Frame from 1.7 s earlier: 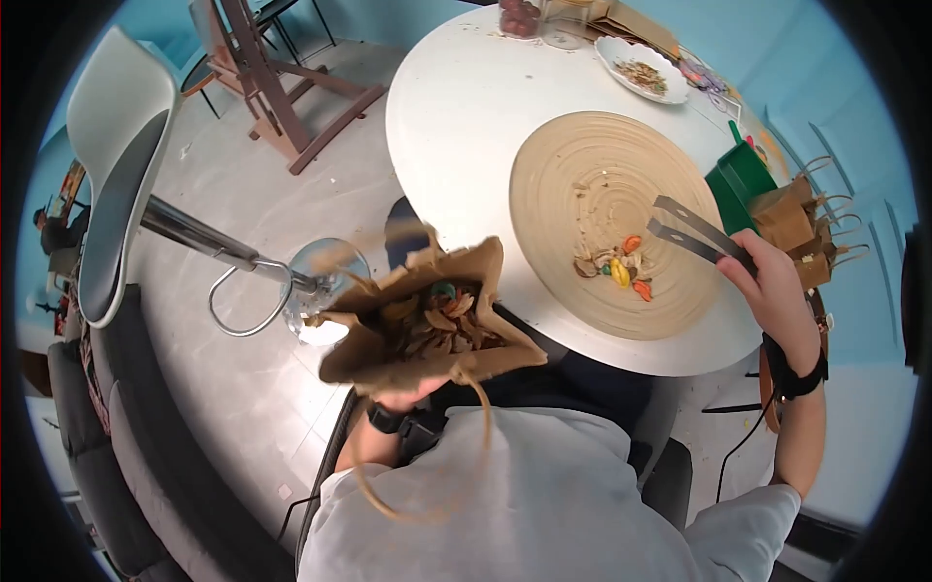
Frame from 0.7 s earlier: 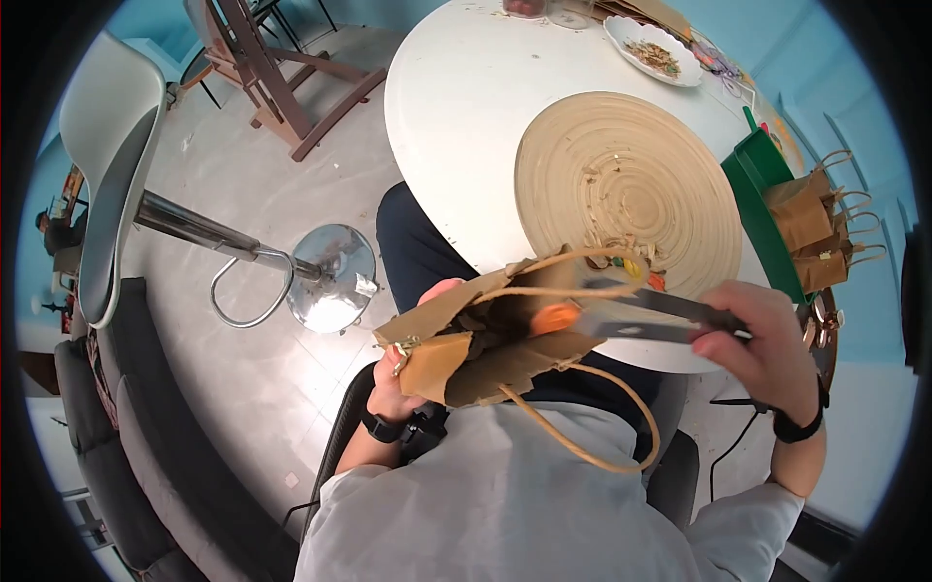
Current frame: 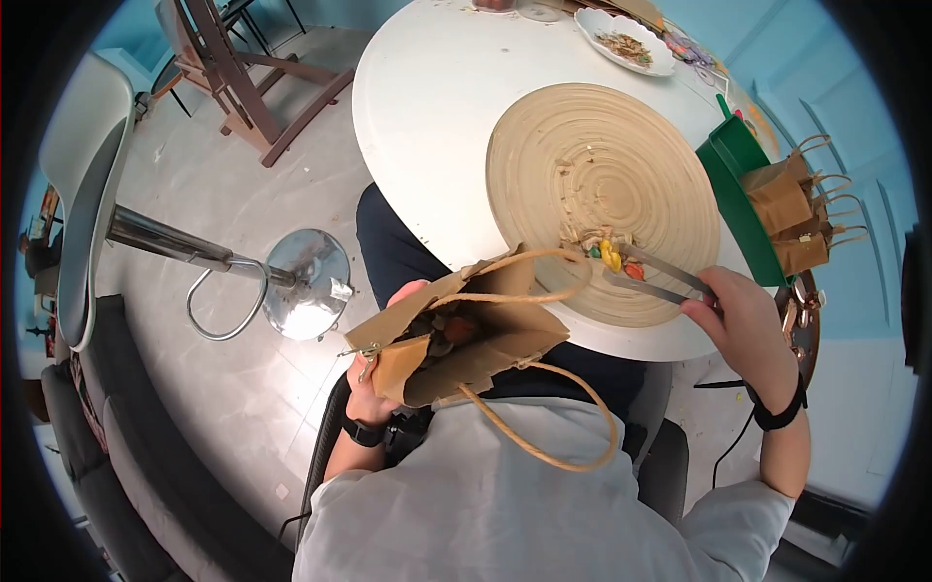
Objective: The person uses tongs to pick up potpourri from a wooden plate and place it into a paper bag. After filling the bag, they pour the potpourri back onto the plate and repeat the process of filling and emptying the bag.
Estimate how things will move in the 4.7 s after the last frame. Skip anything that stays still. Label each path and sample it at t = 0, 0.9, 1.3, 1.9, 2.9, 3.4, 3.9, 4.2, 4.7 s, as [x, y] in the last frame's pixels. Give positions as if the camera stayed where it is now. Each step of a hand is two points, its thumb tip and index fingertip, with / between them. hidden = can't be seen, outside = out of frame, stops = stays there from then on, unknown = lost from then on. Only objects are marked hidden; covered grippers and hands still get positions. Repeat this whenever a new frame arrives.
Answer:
metal tongs: [663, 276] [675, 248] [652, 224] [659, 246] [653, 244] [661, 256] [661, 242] [640, 268] [658, 242]
right hand: [688, 307]/[706, 289] [692, 295]/[708, 273] [675, 247]/[696, 240] [680, 294]/[697, 267] [677, 278]/[689, 268] [679, 280]/[698, 256] [690, 267]/[707, 256] [681, 297]/[695, 270] [688, 266]/[702, 245]

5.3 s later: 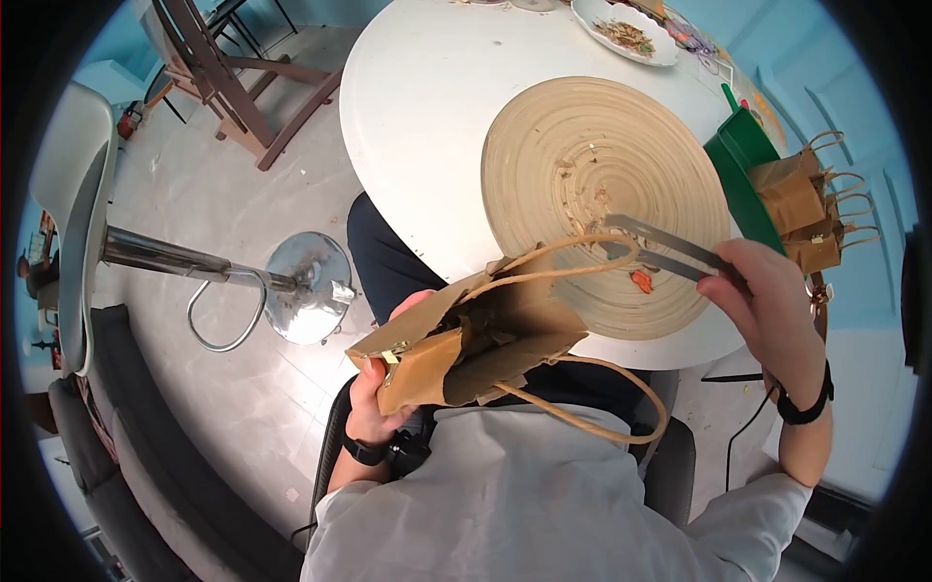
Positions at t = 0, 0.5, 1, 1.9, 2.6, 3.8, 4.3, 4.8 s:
metal tongs: [667, 252] [680, 267] [687, 262] [686, 266] [711, 268] [693, 277] [702, 275] [695, 279]
right hand: [701, 294]/[723, 273] [700, 304]/[723, 287] [711, 293]/[734, 286] [714, 299]/[727, 292] [734, 295]/[747, 293] [711, 305]/[729, 300] [722, 311]/[741, 301] [709, 319]/[734, 306]

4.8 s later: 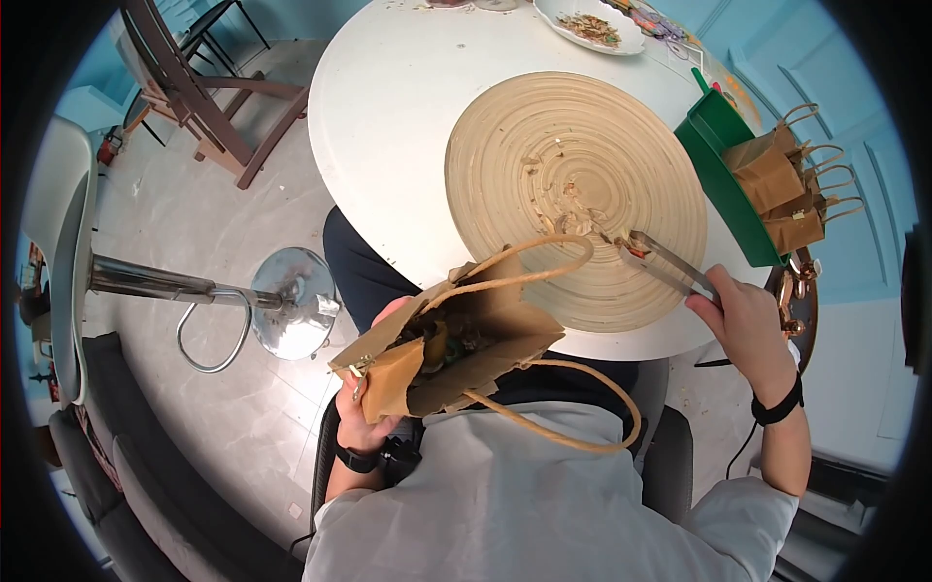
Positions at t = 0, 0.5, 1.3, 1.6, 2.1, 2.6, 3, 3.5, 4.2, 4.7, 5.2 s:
metal tongs: [673, 265] [666, 265] [674, 254] [675, 276] [637, 323] [660, 274] [646, 259] [651, 250] [657, 240] [669, 250] [648, 292]
left hand: [329, 371]/[380, 337] [342, 372]/[394, 321] stops
right hand: [690, 304]/[715, 289] [689, 299]/[713, 291] [690, 308]/[710, 277] [699, 311]/[720, 292] [668, 370]/[688, 321] [683, 309]/[710, 299] [671, 293]/[699, 289] [669, 287]/[699, 281] [677, 271]/[697, 270] [698, 281]/[706, 298] [673, 344]/[693, 323]

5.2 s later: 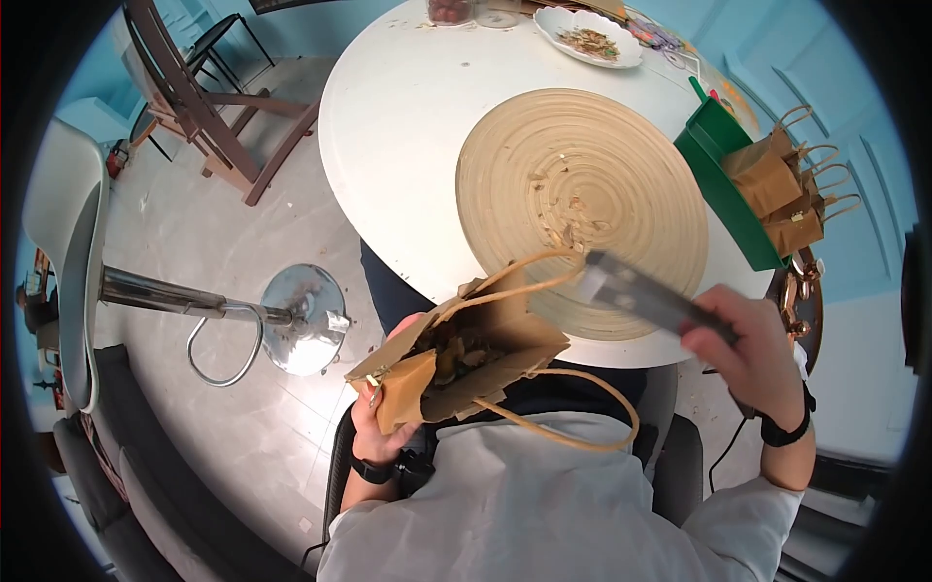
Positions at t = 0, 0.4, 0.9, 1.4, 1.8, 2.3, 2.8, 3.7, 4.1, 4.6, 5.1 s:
metal tongs: [652, 300] [655, 271] [669, 265] [665, 268] [667, 259] [661, 246] [658, 219] [735, 250] [734, 246] [728, 252] [771, 261]
brown paper bag with binder clip: [456, 355] [457, 353] [457, 352] [458, 351] [456, 349] [455, 356] [454, 357] [463, 392] [453, 403] [453, 406] [480, 398]
left hand: [344, 382]/[402, 346] [350, 381]/[404, 343] [354, 383]/[409, 341] [359, 382]/[414, 339] [357, 382]/[413, 336] [357, 386]/[407, 337] [357, 388]/[405, 344] [392, 334]/[436, 310] [393, 322]/[416, 335] [397, 323]/[455, 328] [388, 346]/[452, 311]
right hand: [678, 348]/[697, 328] [677, 309]/[703, 296] [690, 300]/[715, 288] [687, 299]/[711, 291] [690, 290]/[712, 286] [681, 279]/[705, 273] [675, 260]/[704, 253] [746, 285]/[744, 300] [744, 279]/[741, 298] [730, 275]/[745, 283] [779, 308]/[774, 310]

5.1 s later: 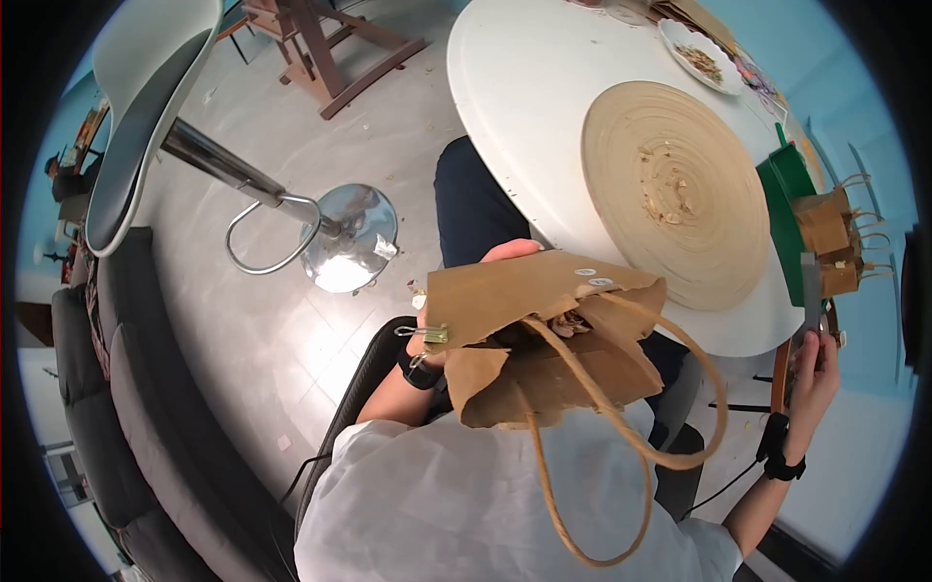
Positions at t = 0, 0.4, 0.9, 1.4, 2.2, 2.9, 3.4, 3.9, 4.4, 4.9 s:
metal tongs: [811, 295] [773, 304] [773, 284] [769, 276] stops
brown paper bag with binder clip: [542, 335] [504, 310] [535, 301] [676, 373] [744, 377] [736, 341] [755, 326] [794, 274] [836, 161] [808, 169]
round wooden plate: [676, 195] [676, 195] [676, 195] [676, 195] [674, 147] outside outside outside outside [599, 87]
left hand: [470, 258]/[536, 246] [456, 245]/[531, 240] [477, 273]/[548, 260] [624, 302]/[661, 325] [628, 158]/[625, 177] outside outside outside outside/[540, 7] [519, 116]/[534, 130]
right hand: [811, 334]/[806, 337] [779, 324]/[780, 345] [773, 294]/[793, 290] [729, 455]/[760, 434] [781, 432]/[791, 431] [781, 390]/[795, 390] [791, 374]/[806, 369] [855, 293]/[856, 310] [871, 131]/[874, 164] [855, 147]/[868, 151]

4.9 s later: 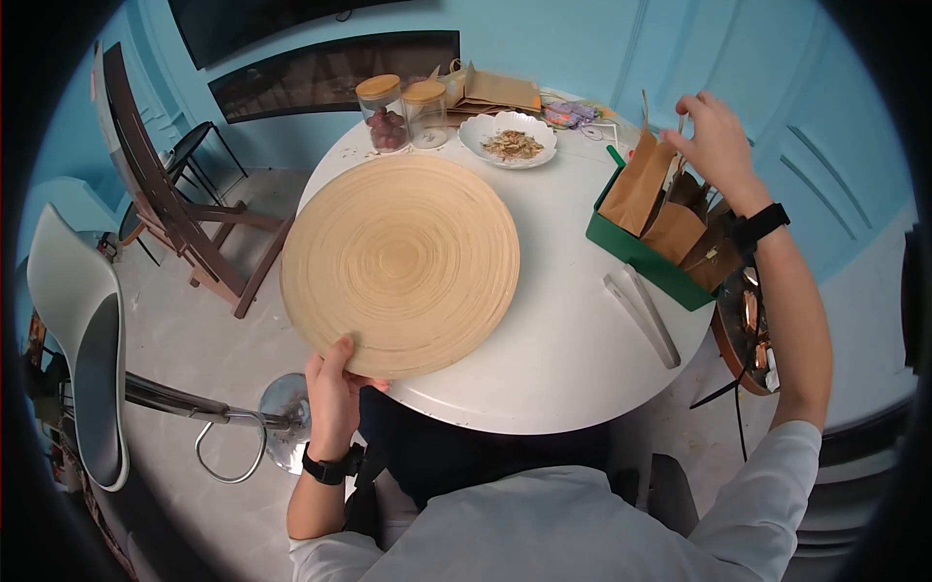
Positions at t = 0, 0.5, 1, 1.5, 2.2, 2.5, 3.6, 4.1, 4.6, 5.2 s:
brown paper bag with binder clip: [638, 186] [636, 182] [644, 180] [629, 194] [624, 195] [624, 195] [530, 127] [432, 274] [434, 258] [489, 245]
round wooden plate: [399, 266] [419, 288] [428, 299] [431, 303] [457, 313] [480, 314] [514, 315] stops
left hand: [343, 337]/[364, 335] [361, 357]/[382, 355] [374, 361]/[394, 360] [379, 364]/[400, 367] [369, 367]/[377, 362] [402, 376]/[377, 343] [418, 259]/[479, 253] [311, 271]/[412, 255] [345, 246]/[391, 230] [435, 209]/[433, 182]
right hand: [670, 130]/[687, 118] [665, 145]/[675, 155] [678, 139]/[688, 146] [662, 176]/[672, 178] [647, 326]/[648, 292] [650, 282]/[651, 240] [587, 81]/[601, 89] [504, 349]/[512, 332] [610, 361]/[622, 333] [625, 349]/[629, 336]

